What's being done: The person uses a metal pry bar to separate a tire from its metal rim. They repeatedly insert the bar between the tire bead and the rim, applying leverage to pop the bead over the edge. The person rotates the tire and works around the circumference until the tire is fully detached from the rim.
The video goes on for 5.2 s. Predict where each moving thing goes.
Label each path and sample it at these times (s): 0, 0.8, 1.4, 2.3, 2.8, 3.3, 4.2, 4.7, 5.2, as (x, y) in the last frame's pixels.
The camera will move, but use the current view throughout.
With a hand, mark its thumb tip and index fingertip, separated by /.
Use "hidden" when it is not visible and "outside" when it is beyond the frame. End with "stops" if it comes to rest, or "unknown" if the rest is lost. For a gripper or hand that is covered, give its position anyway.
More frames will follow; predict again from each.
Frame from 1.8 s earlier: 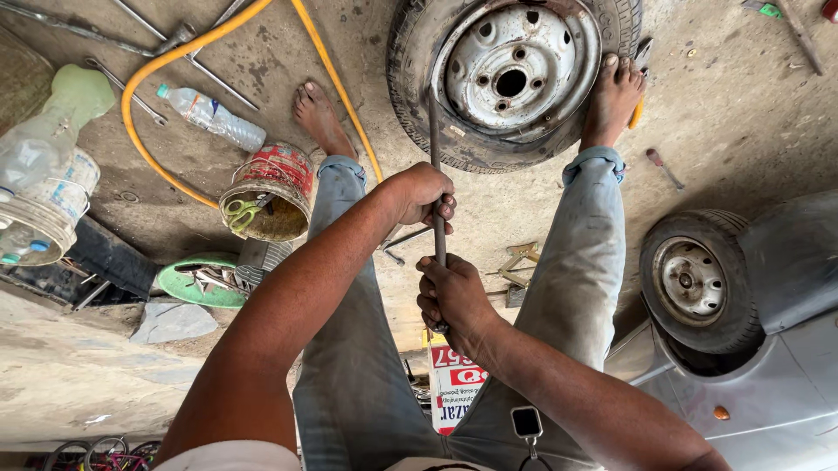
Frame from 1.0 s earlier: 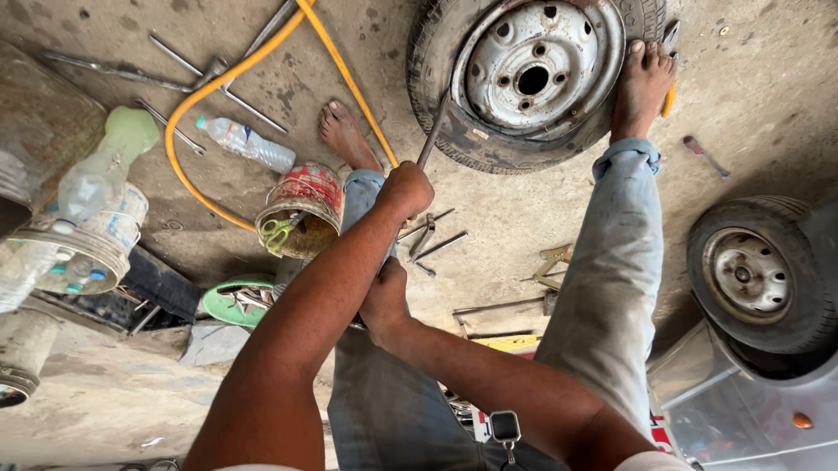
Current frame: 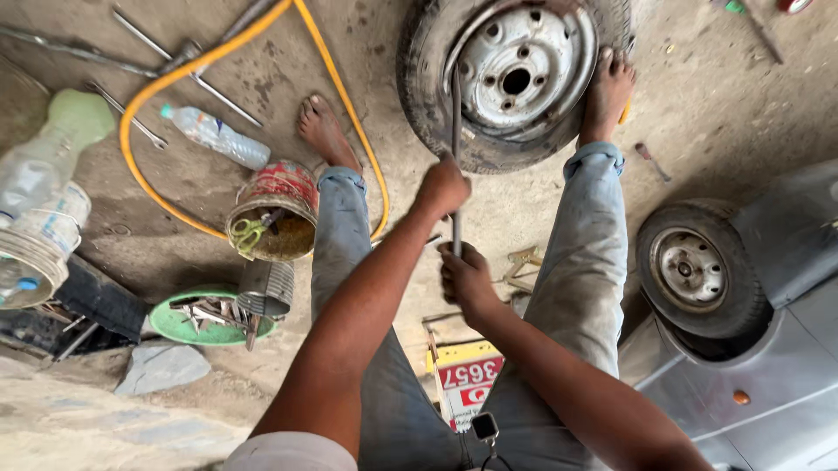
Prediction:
metal pry bar: (457, 183) (525, 154) (546, 152) (531, 144) (530, 157) (544, 142) (577, 143) (557, 124) (570, 71)
left hand: (462, 175)/(446, 159) (519, 153)/(512, 154) (530, 151)/(522, 154) (525, 161)/(520, 166) (507, 153)/(503, 157) (521, 146)/(509, 144) (581, 111)/(571, 120) (548, 102)/(547, 107) (540, 68)/(533, 75)
right hand: (444, 254)/(440, 249) (581, 229)/(583, 207) (602, 227)/(599, 207) (605, 196)/(603, 184) (616, 203)/(609, 186) (622, 203)/(617, 191) (623, 210)/(627, 194) (666, 175)/(663, 167) (653, 13)/(662, 24)

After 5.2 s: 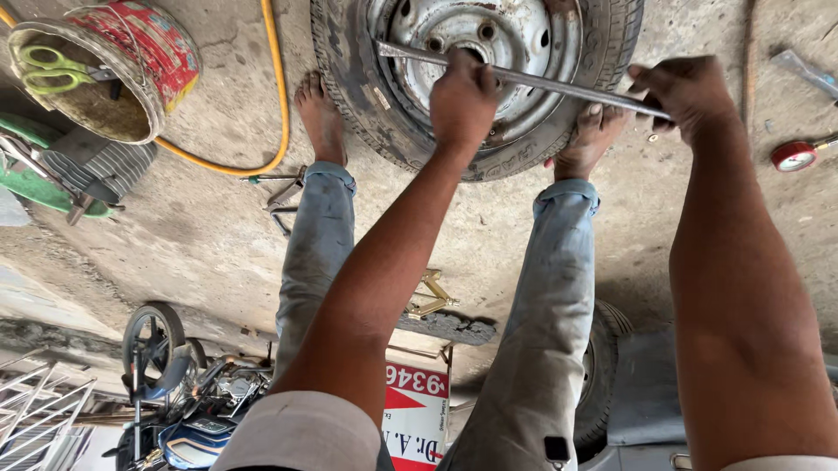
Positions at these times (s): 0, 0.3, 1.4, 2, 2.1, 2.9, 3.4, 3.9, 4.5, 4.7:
metal pry bar: (524, 79) (493, 80) (524, 102) (488, 156) (480, 157) (347, 177) (302, 187) (322, 151) (398, 195) (409, 185)
left hand: (492, 53)/(482, 58) (553, 43)/(542, 32) (570, 111)/(566, 100) (489, 129)/(510, 157) (484, 128)/(501, 157) (383, 142)/(383, 175) (338, 160)/(339, 182) (360, 138)/(350, 148) (418, 161)/(412, 160) (436, 167)/(430, 168)
right hand: (640, 63)/(641, 83) (714, 60)/(669, 80) (614, 140)/(624, 150) (548, 223)/(529, 234) (534, 225)/(517, 233) (318, 242)/(315, 249) (238, 238)/(235, 247) (254, 206)/(260, 207) (381, 275)/(396, 236) (406, 269)/(416, 235)

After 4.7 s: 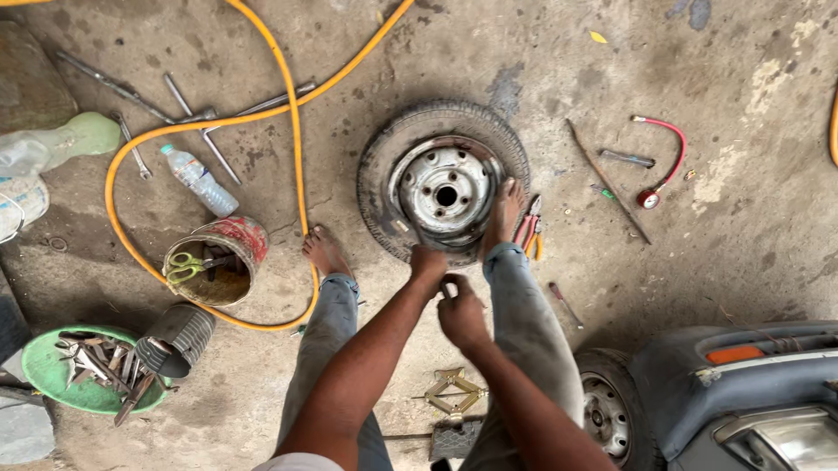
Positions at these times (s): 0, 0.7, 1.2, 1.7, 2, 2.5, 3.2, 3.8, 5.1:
metal pry bar: (433, 267) (444, 248) (459, 253) (452, 248) (454, 236) (448, 230) (407, 260) (381, 266) (390, 246)
left hand: (444, 258)/(440, 261) (442, 246)/(431, 250) (453, 239)/(450, 246) (451, 237)/(442, 243) (460, 230)/(454, 234) (461, 209)/(467, 220) (428, 300)/(430, 291) (531, 319)/(532, 314) (524, 266)/(523, 267)
right hand: (449, 305)/(448, 284) (480, 288)/(477, 272) (485, 262)/(483, 257) (479, 263)/(477, 254) (482, 257)/(483, 249) (463, 240)/(474, 228) (408, 282)/(424, 263) (373, 278)/(406, 269) (369, 254)/(389, 234)

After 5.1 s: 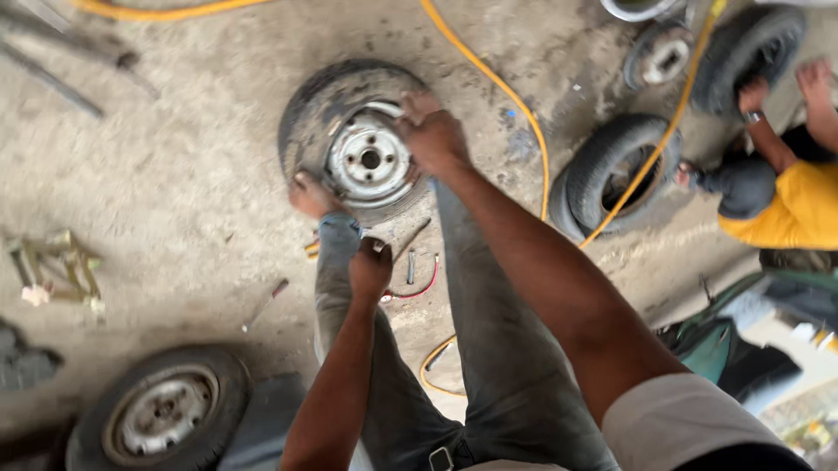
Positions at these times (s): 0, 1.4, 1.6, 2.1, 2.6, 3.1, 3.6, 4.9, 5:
metal pry bar: (409, 131) (392, 146) (394, 146) (386, 134) (376, 121) (364, 147) (405, 175) (372, 178) (369, 175)
left hand: (384, 239)/(378, 238) (404, 215)/(392, 210) (402, 202)/(395, 203) (398, 231)/(387, 224) (391, 239)/(379, 233) (368, 244)/(359, 238) (378, 221)/(379, 212) (372, 168)/(379, 156) (372, 171)/(379, 159)
right hand: (396, 110)/(416, 126) (398, 121)/(412, 146) (398, 117)/(413, 142) (396, 102)/(407, 129) (405, 105)/(408, 128) (392, 178)/(391, 189) (403, 219)/(408, 206) (380, 228)/(381, 243) (377, 225)/(380, 240)

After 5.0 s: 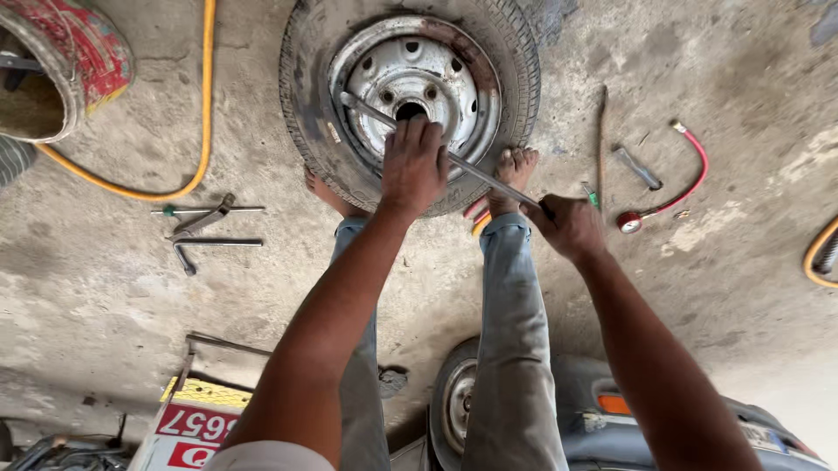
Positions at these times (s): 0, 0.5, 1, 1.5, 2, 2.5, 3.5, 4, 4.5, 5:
metal pry bar: (448, 154) (453, 149) (443, 158) (448, 161) (436, 166) (427, 211) (332, 240) (283, 243) (309, 200) (405, 228)
left hand: (443, 150)/(435, 127) (457, 134)/(454, 117) (441, 138)/(440, 123) (516, 213)/(504, 215) (480, 169)/(496, 175) (462, 216)/(471, 237) (369, 250)/(360, 272) (315, 245)/(313, 263) (328, 228)/(317, 228) (422, 254)/(413, 250)
right hand: (517, 204)/(545, 214) (556, 136)/(551, 155) (580, 142)/(557, 160) (534, 187)/(539, 192) (518, 199)/(522, 213) (491, 269)/(480, 290) (333, 316)/(327, 333) (247, 307)/(240, 321) (259, 260)/(229, 289) (405, 313)/(409, 289)

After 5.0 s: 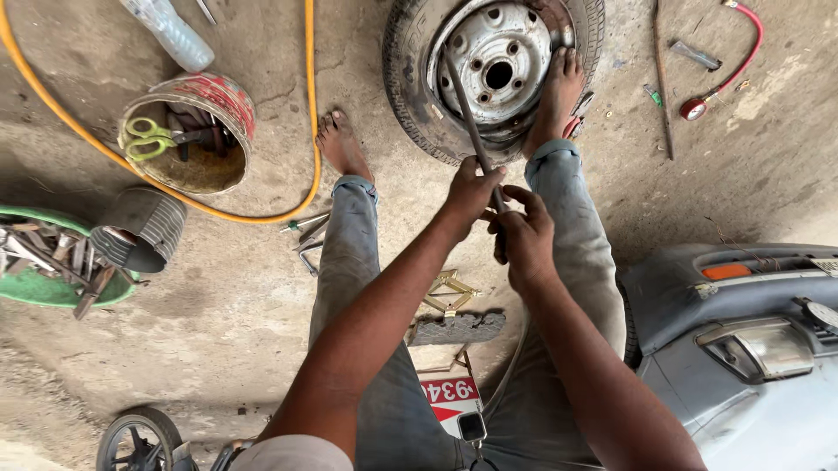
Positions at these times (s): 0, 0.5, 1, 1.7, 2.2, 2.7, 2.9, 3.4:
metal pry bar: (481, 154) (479, 161) (490, 125) (475, 149) (489, 149) (478, 141) (470, 145) (484, 110)
left hand: (500, 172)/(491, 174) (483, 176)/(481, 182) (488, 150)/(479, 156) (472, 164)/(466, 173) (492, 167)/(489, 174) (487, 165)/(480, 168) (487, 163)/(476, 167) (508, 123)/(501, 132)
right hand: (502, 215)/(499, 199) (517, 203)/(509, 194) (541, 165)/(529, 159) (510, 171)/(506, 170) (542, 177)/(529, 174) (518, 183)/(516, 175) (510, 186)/(507, 178) (526, 155)/(516, 141)

